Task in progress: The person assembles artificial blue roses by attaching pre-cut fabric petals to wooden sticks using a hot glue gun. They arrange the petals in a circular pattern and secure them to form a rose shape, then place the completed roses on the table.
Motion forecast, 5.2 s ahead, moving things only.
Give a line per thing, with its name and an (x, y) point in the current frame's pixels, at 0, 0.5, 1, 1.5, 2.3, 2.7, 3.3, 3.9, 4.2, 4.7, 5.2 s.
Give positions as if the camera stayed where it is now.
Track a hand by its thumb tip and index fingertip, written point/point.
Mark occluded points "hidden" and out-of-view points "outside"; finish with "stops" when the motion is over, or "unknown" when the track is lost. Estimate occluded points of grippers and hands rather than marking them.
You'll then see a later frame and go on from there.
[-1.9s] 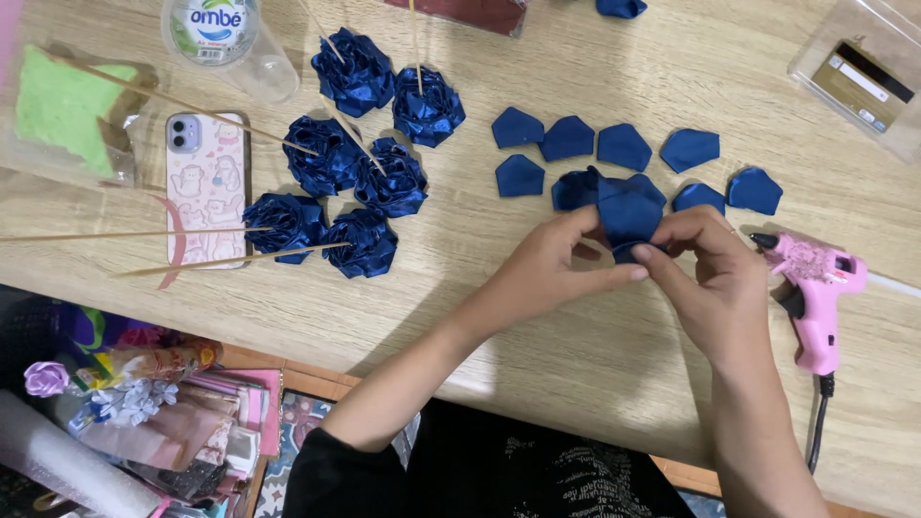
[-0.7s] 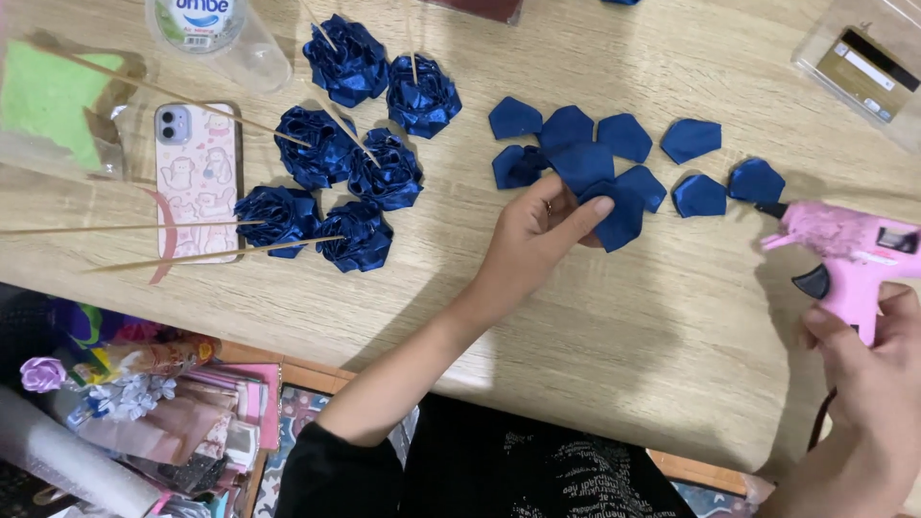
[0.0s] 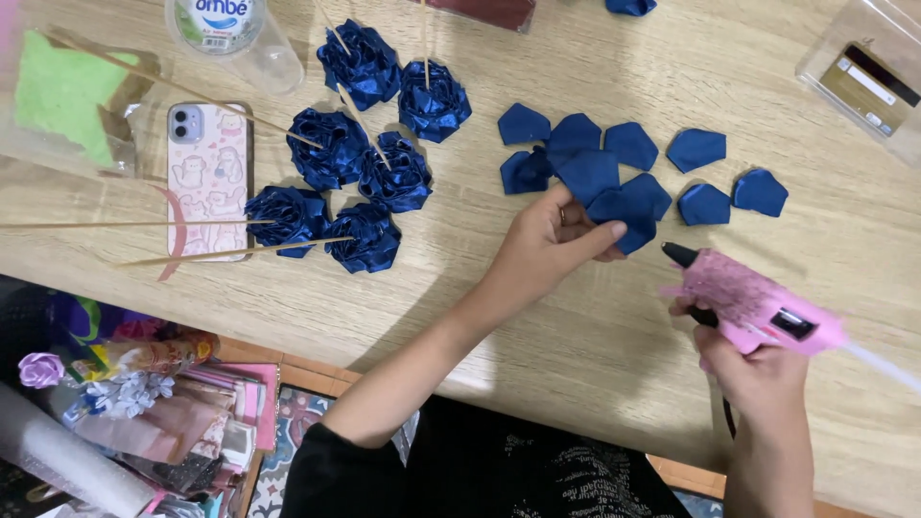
pink hot glue gun: (751, 307) (724, 306) (706, 300) (728, 279) (714, 291) (714, 291) (714, 291) (714, 291) (721, 281) (797, 299) (699, 316)
chain of glued blue petals: (593, 184) (592, 185) (591, 183) (565, 162) (577, 165) (577, 169) (616, 193) (596, 187) (589, 177) stops
blue fabric petal: (704, 204) (704, 204) (704, 204) (704, 204) (704, 209) (668, 256) (642, 251) hidden hidden hidden hidden
left hand: (619, 231)/(620, 189) (618, 233)/(619, 185) (616, 229)/(618, 186) (594, 206)/(583, 151) (603, 211)/(600, 172) (609, 218)/(605, 181) (636, 249)/(631, 221) (612, 224)/(587, 244) (604, 206)/(609, 209) (610, 215)/(615, 185) (607, 213)/(608, 186)
right hand: (699, 327)/(705, 276) (685, 322)/(682, 311) (682, 329)/(684, 318) (730, 313)/(728, 319) (693, 218)/(706, 195) (662, 254)/(678, 246) (635, 245)/(650, 238) (738, 312)/(766, 339) (714, 327)/(736, 332) (736, 331)/(741, 288) (666, 340)/(660, 312)

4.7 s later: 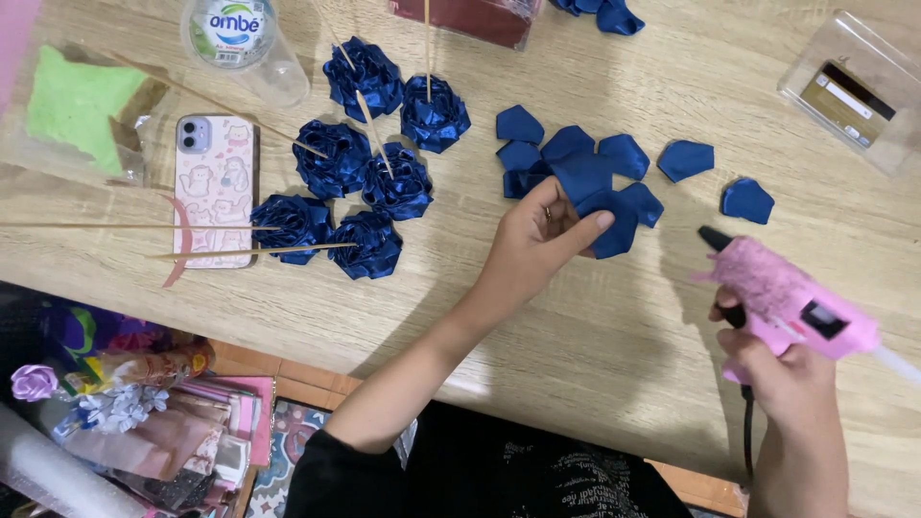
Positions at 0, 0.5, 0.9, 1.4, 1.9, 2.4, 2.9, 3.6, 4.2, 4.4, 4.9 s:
pink hot glue gun: (784, 299) (692, 316) (687, 312) (689, 296) (701, 283) (686, 297) (686, 297) (686, 297) (686, 297) (686, 297) (695, 279)
chain of glued blue petals: (586, 186) (579, 184) (579, 183) (571, 177) (571, 176) (574, 184) (573, 185) (576, 188) (590, 195) (586, 191) (568, 172)
blue fabric petal: (745, 200) (745, 200) (745, 200) (745, 200) (745, 200) (747, 199) (715, 232) (632, 236) (633, 243) hidden hidden
left hand: (605, 220)/(609, 192) (602, 218)/(603, 193) (602, 220)/(604, 186) (590, 206)/(592, 177) (595, 207)/(587, 227) (604, 218)/(591, 222) (607, 220)/(610, 219) (611, 222)/(615, 214) (619, 234)/(609, 246) (614, 226)/(617, 215) (589, 202)/(596, 178)
right hand: (728, 333)/(732, 292) (661, 343)/(656, 316) (663, 339)/(657, 320) (683, 336)/(680, 328) (703, 309)/(697, 323) (771, 219)/(767, 198) (713, 238)/(718, 218) (629, 241)/(646, 214) (631, 245)/(653, 224) (658, 260)/(673, 241) (683, 325)/(706, 323)

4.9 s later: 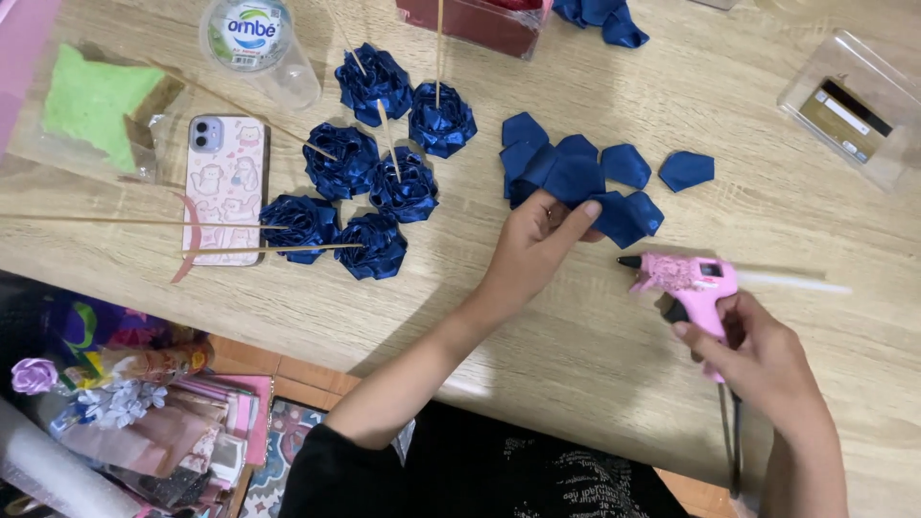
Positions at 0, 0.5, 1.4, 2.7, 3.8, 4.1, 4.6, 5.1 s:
pink hot glue gun: (695, 288) (750, 319) (731, 310) (780, 247) stops
chain of glued blue petals: (573, 180) (569, 200) (561, 190) (561, 186) (567, 193) (575, 191) (593, 192) (585, 187)
blue fabric petal: (686, 170) (686, 170) (686, 170) (699, 167) (642, 243) (634, 250) (634, 254) hidden
left hand: (593, 210)/(600, 186) (608, 219)/(619, 209) (596, 202)/(605, 189) (614, 214)/(619, 205) (626, 241)/(623, 212) (617, 239)/(605, 228) (638, 243)/(645, 240) (618, 227)/(627, 219)
right hand: (682, 333)/(705, 332) (694, 355)/(691, 309) (688, 345)/(682, 318) (683, 180)/(672, 167) (633, 250)/(640, 226) (626, 250)/(626, 238) (641, 243)/(636, 241) (772, 320)/(806, 349)

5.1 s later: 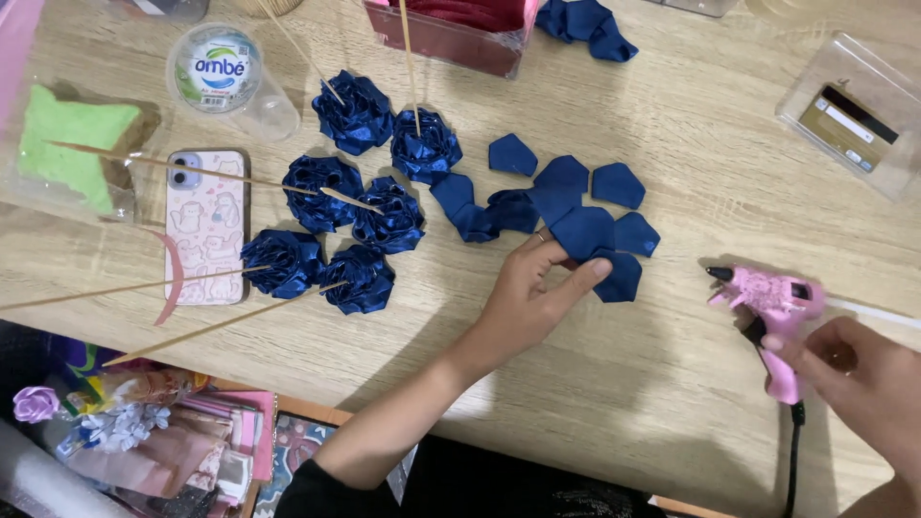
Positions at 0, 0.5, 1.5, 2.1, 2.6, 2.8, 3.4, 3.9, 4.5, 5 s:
pink hot glue gun: (773, 307) (848, 324) (701, 348) (689, 342) (842, 294) (838, 291) (824, 294) stops
chain of glued blue petals: (570, 223) (571, 213) (568, 215) (566, 212) (504, 185) (490, 182) (543, 196) (563, 202) (574, 208) (579, 211)
blue fabric petal: (636, 235) (636, 235) (636, 235) (636, 235) (636, 235) (636, 235) (636, 235) (653, 250) (627, 291) (634, 291)
left hand: (606, 267)/(616, 255) (605, 269)/(608, 233) (607, 271)/(608, 239) (603, 269)/(606, 228) (534, 216)/(535, 194) (508, 206)/(511, 181) (570, 235)/(574, 203) (601, 262)/(603, 228) (619, 272)/(613, 219) (626, 286)/(616, 232)
right hand: (775, 345)/(812, 375) (784, 363)/(791, 336) (673, 364)/(664, 342) (673, 377)/(671, 355) (819, 303)/(811, 308) (827, 292)/(824, 328) (666, 267)/(654, 245) (649, 253)/(657, 247) (628, 286)/(640, 277) (632, 286)/(654, 267)

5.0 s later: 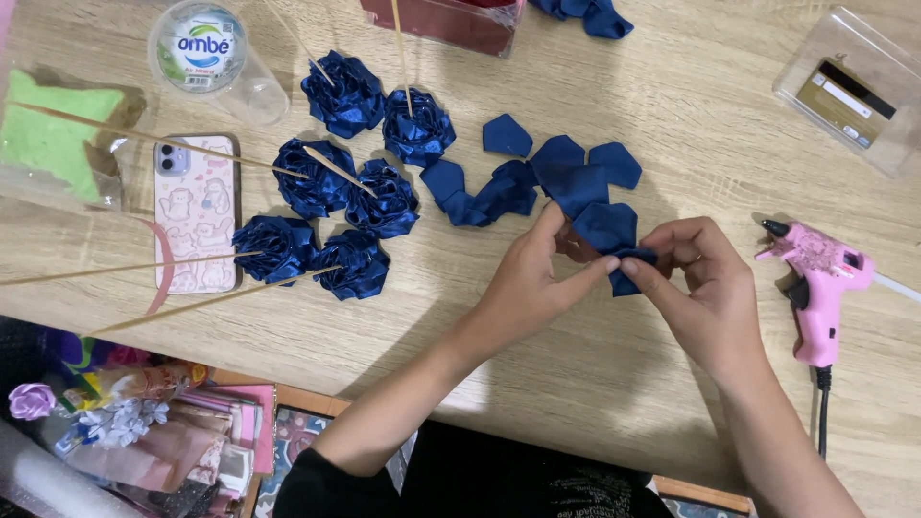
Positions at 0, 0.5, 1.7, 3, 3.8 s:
pink hot glue gun: (820, 270) (820, 270) (820, 270) (801, 305) (687, 334)
chain of glued blue petals: (573, 190) (577, 195) (593, 193) (563, 194) (561, 193)
blue fabric petal: (629, 270) (621, 276) (645, 249) hidden hidden
left hand: (620, 263)/(610, 210) (615, 264)/(609, 214) (633, 274)/(624, 239) (589, 242)/(573, 194) (588, 242)/(572, 191)
right hand: (627, 266)/(649, 246) (625, 268)/(627, 264) (650, 262)/(647, 258) (736, 325)/(756, 294) (669, 351)/(666, 345)

